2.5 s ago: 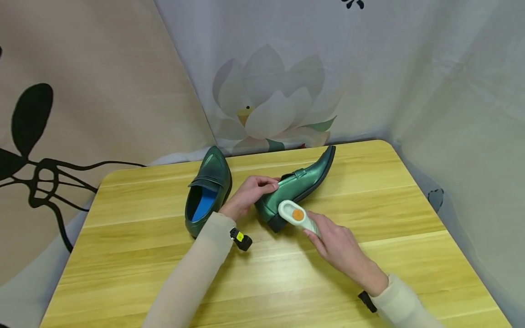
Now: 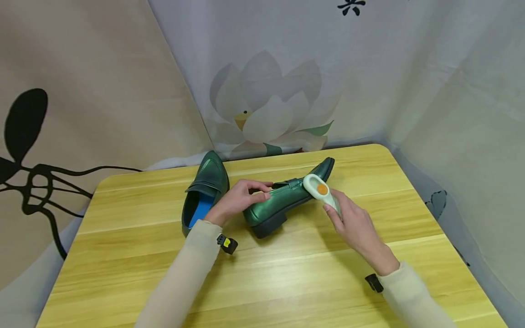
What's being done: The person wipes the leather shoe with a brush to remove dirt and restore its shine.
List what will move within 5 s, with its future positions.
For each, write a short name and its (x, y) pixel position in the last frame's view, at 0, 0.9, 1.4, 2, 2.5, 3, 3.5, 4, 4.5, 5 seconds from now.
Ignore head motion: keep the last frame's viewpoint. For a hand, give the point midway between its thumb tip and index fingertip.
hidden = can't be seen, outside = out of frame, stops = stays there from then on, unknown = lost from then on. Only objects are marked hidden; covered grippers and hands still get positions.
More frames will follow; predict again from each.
white shoe brush with orange button: (322, 190) (326, 190) (343, 161) (321, 190) (349, 168) (330, 191) (341, 180) (346, 183) (350, 178) (338, 181)
right hand: (325, 196) (329, 197) (344, 169) (324, 197) (350, 176) (331, 197) (341, 188) (344, 192) (348, 186) (337, 187)

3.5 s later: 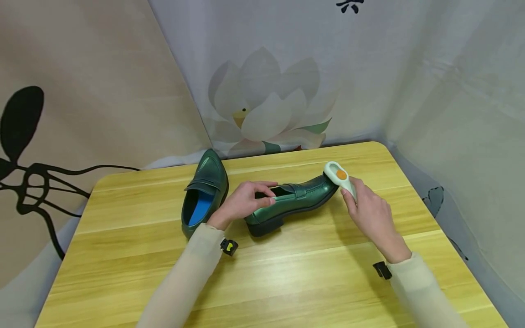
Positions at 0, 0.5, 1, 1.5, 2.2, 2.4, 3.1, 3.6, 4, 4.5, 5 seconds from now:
white shoe brush with orange button: (340, 178) (345, 181) (349, 175) (337, 178) (327, 177) (310, 192) (326, 193) (332, 193) (361, 178) (357, 177) (323, 200)
right hand: (340, 185) (343, 189) (347, 183) (336, 185) (323, 188) (314, 197) (328, 199) (335, 199) (358, 186) (356, 186) (326, 206)

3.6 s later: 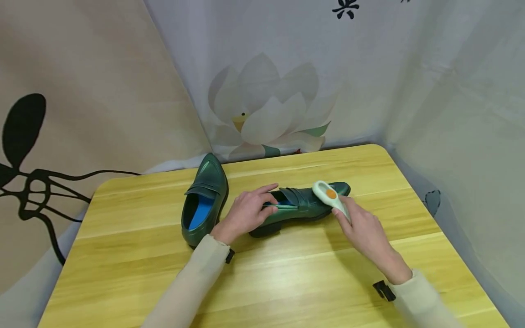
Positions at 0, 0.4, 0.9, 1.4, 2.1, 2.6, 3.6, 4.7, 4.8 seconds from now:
green leather loafer: (299, 205) (299, 204) (298, 202) (296, 200) (293, 198) (291, 195) (284, 187) (293, 183) (291, 184)
white shoe brush with orange button: (331, 196) (360, 181) (356, 180) (322, 203) (323, 199) (317, 205) (293, 204) (288, 195) (284, 201)
left hand: (273, 208) (271, 205) (271, 204) (268, 199) (266, 194) (265, 193) stops
right hand: (335, 202) (357, 189) (355, 188) (325, 209) (327, 204) (319, 210) (294, 211) (289, 203) (288, 204)

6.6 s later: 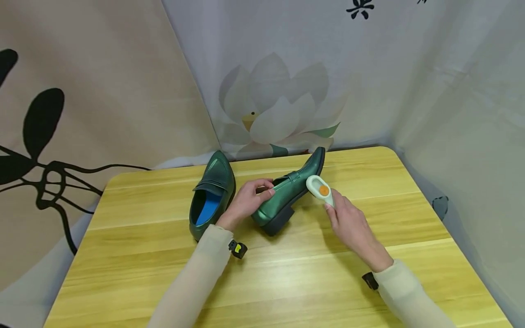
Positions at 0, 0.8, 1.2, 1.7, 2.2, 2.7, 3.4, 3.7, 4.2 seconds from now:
green leather loafer: (290, 191) (292, 192) (292, 192) (291, 192) (292, 193) (291, 193) (292, 194) (298, 196) (300, 200)
white shoe brush with orange button: (322, 190) (322, 191) (336, 161) (333, 163) (329, 177) (335, 152) (322, 195) (337, 187) (339, 190)
left hand: (270, 190) (272, 191) (273, 191) (273, 191) (273, 191) (273, 192) (274, 193) (278, 198) (276, 206)
right hand: (322, 197) (324, 196) (334, 170) (332, 172) (329, 184) (334, 163) (322, 202) (335, 195) (336, 196)

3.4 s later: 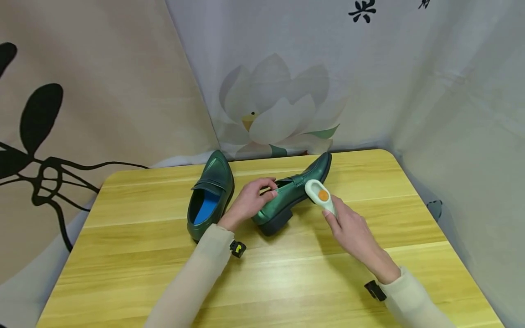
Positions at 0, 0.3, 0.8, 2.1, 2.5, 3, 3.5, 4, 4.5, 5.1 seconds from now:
green leather loafer: (291, 194) (297, 197) (299, 200) (299, 201) (299, 202) (294, 199) (294, 202) (296, 195) stops
white shoe brush with orange button: (321, 196) (336, 188) (338, 191) (340, 198) (317, 195) (309, 203) (296, 184) (310, 211) (307, 188) (317, 206)
left hand: (273, 193) (277, 198) (275, 206) (266, 200) (268, 200) (271, 211) (272, 212) (272, 211) (271, 210) (275, 202)
right hand: (321, 203) (333, 196) (335, 197) (339, 206) (318, 202) (309, 212) (298, 198) (309, 219) (308, 198) (317, 214)

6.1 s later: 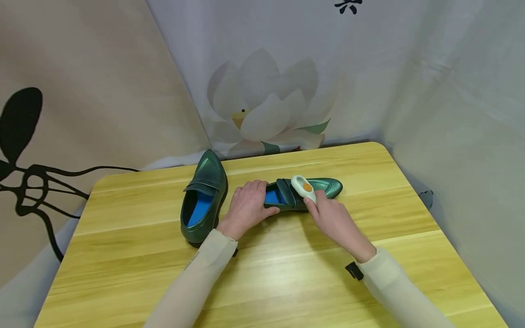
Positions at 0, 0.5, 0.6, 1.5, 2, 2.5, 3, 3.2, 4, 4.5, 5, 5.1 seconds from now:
white shoe brush with orange button: (305, 189) (312, 192) (318, 201) (315, 195) (307, 182) (313, 192) (338, 185) (329, 187) (338, 180) (328, 179) (313, 185) (315, 185)
right hand: (306, 200) (313, 205) (317, 210) (315, 208) (308, 196) (314, 204) (337, 198) (328, 200) (337, 193) (329, 190) (319, 195) (319, 196)

